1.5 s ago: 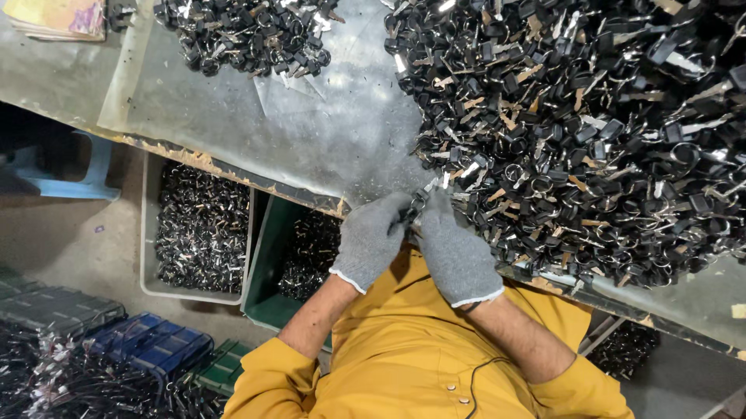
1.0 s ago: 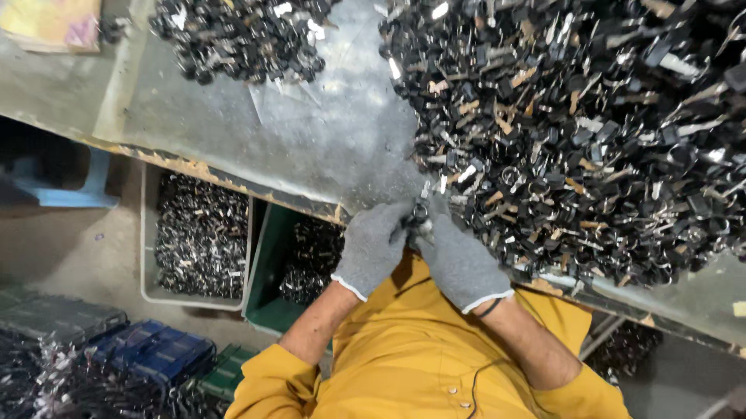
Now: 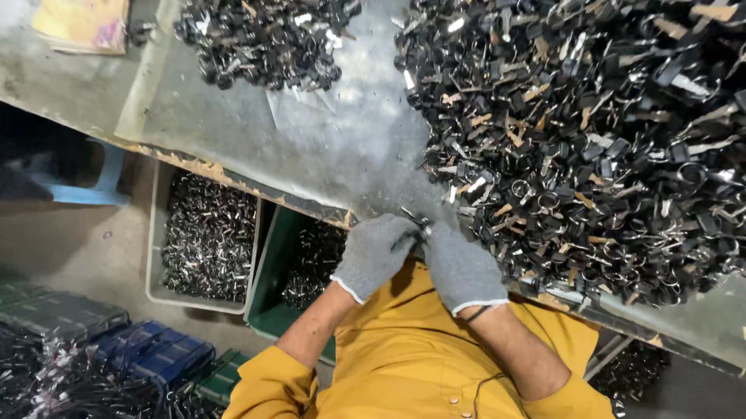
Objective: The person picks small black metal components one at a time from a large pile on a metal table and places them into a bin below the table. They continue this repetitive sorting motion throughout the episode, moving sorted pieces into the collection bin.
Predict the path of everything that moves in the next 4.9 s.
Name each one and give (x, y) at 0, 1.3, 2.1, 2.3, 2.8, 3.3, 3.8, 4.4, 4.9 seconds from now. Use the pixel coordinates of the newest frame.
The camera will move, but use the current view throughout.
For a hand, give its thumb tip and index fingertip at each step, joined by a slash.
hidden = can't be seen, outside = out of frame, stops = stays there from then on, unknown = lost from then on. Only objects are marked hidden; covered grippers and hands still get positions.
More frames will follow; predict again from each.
black-headed keys on a ring: (420, 225) (278, 99) stops
left hand: (410, 233)/(412, 221) (409, 229)/(411, 223) (410, 225)/(408, 215) (413, 231)/(412, 207) (410, 227)/(412, 222) (408, 229)/(410, 207) (411, 229)/(414, 213) (414, 242)/(410, 238) (415, 237)/(407, 238)
right hand: (429, 247)/(444, 230) (432, 239)/(444, 228) (435, 236)/(446, 213) (431, 241)/(437, 217) (434, 229)/(445, 210) (436, 239)/(446, 217) (436, 228)/(452, 220) (440, 249)/(444, 241) (441, 247)/(452, 212)

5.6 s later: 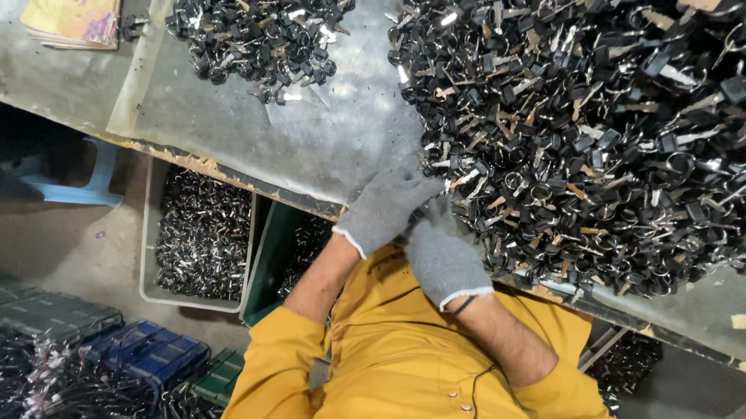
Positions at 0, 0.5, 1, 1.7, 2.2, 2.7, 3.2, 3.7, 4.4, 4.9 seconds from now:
black-headed keys on a ring: (420, 212) (419, 199) (269, 113) stops
left hand: (422, 200)/(441, 186) (407, 219)/(407, 212) (434, 183)/(420, 163) (407, 218)/(410, 213) (407, 227)/(387, 234) (409, 218)/(405, 198) (407, 219)/(408, 214) (410, 222)/(410, 216) (404, 224)/(409, 202) (407, 231)/(400, 233)
right hand: (404, 232)/(421, 220) (428, 229)/(442, 209) (416, 233)/(434, 191) (434, 226)/(441, 208) (426, 234)/(443, 204) (427, 236)/(445, 205) (429, 229)/(436, 204) (431, 233)/(442, 217) (419, 233)/(432, 226) (430, 235)/(440, 233)

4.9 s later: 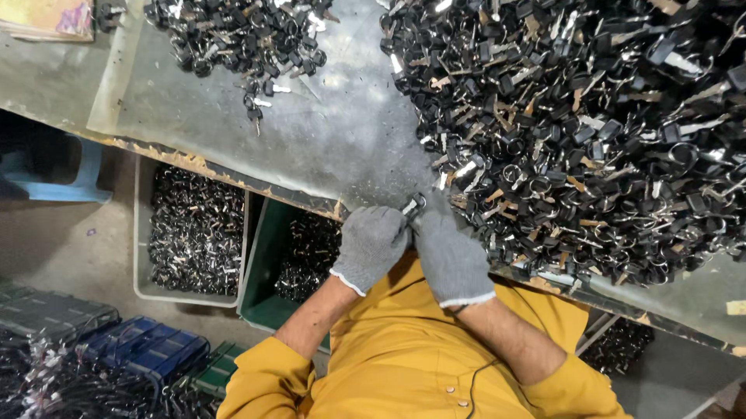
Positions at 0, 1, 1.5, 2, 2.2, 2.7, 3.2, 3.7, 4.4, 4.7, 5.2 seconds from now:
black-headed keys on a ring: (414, 206) (268, 103) stops
black-headed keys on a ring: hidden hidden (435, 197) (419, 204) (415, 206) (409, 206) (413, 205) (419, 199) (419, 202) stops
left hand: (403, 225)/(397, 226) (448, 195)/(444, 166) (426, 209)/(432, 184) (405, 217)/(400, 193) (403, 216)/(401, 204) (402, 215)/(404, 208) (407, 197)/(426, 176) (402, 208)/(406, 200) (405, 214)/(409, 207) (401, 216)/(412, 201) (401, 219)/(406, 209)
right hand: (427, 228)/(437, 225) (433, 242)/(440, 227) (421, 254)/(431, 243) (431, 228)/(448, 223) (416, 233)/(428, 211) (424, 219)/(432, 210) (392, 232)/(409, 222) (418, 223)/(433, 195) (429, 218)/(440, 213) (417, 226)/(432, 195) (418, 222)/(432, 189)

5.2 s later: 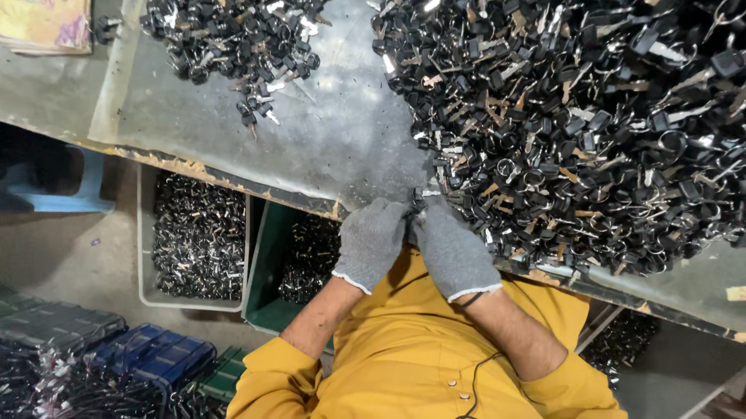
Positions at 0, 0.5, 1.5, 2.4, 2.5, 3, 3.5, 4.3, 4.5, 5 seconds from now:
black-headed keys on a ring: (416, 204) (415, 208) (245, 109) stops
black-headed keys on a ring: hidden hidden (454, 196) (420, 201) (419, 201) (415, 204) (415, 203) (413, 208) (406, 203) (417, 193)
left hand: (400, 217)/(404, 207) (405, 226)/(398, 227) (450, 198)/(445, 191) (405, 212)/(408, 207) (407, 211)/(405, 204) (399, 213)/(408, 196) (399, 216)/(403, 205) (403, 220)/(396, 220) (408, 230)/(392, 234) (398, 192)/(396, 177)
right hand: (416, 220)/(429, 187) (422, 231)/(433, 212) (429, 236)/(429, 221) (426, 224)/(436, 206) (429, 228)/(436, 216) (418, 225)/(431, 196) (423, 221)/(436, 197) (433, 221)/(441, 195) (416, 221)/(428, 205) (422, 221)/(428, 215)

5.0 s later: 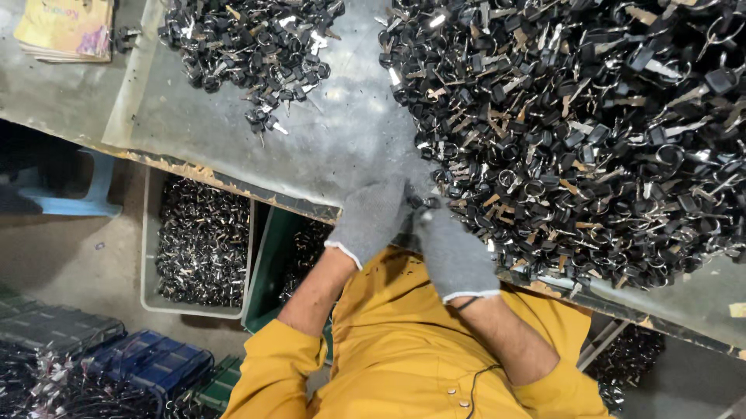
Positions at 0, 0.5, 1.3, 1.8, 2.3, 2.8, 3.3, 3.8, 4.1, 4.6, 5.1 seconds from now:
black-headed keys on a ring: (420, 203) (412, 213) (425, 210) (412, 217) (396, 211) (278, 116) stops
black-headed keys on a ring: hidden hidden hidden hidden hidden hidden (434, 199) (420, 203) (413, 201) (409, 202) (418, 204)
left hand: (401, 201)/(399, 186) (403, 226)/(406, 217) (403, 229)/(418, 211) (404, 233)/(397, 232) (391, 213)/(386, 212) (430, 181)/(438, 167) (421, 204)/(428, 196) (404, 219)/(401, 215) (404, 221)/(397, 200) (400, 222)/(400, 194) (401, 226)/(403, 218)
right hand: (424, 231)/(431, 225) (425, 226)/(432, 199) (420, 237)/(432, 236) (431, 240)/(435, 212) (420, 238)/(429, 208) (434, 248)/(443, 210) (432, 226)/(445, 221) (422, 226)/(439, 210) (426, 233)/(433, 202) (421, 237)/(431, 205) (421, 236)/(435, 197)

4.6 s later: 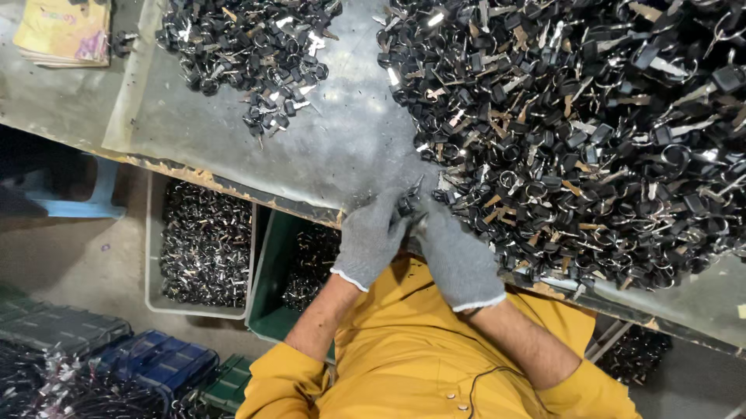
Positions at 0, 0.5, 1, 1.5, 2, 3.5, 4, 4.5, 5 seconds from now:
black-headed keys on a ring: (410, 203) (419, 205) (411, 206) (421, 211) (416, 208) (422, 207) (417, 222) (419, 214) (375, 188)
left hand: (401, 223)/(400, 195) (402, 227)/(404, 219) (407, 232)/(401, 227) (411, 219)/(409, 207) (399, 220)/(404, 205) (400, 230)/(411, 211) (403, 227)/(395, 221) (400, 231)/(413, 220) (373, 197)/(367, 175)
right hand: (423, 238)/(432, 205) (423, 237)/(436, 198) (421, 243)/(427, 210) (426, 233)/(443, 211) (419, 235)/(435, 229) (427, 236)/(457, 203) (423, 245)/(445, 200) (420, 237)/(429, 238) (423, 232)/(446, 203)

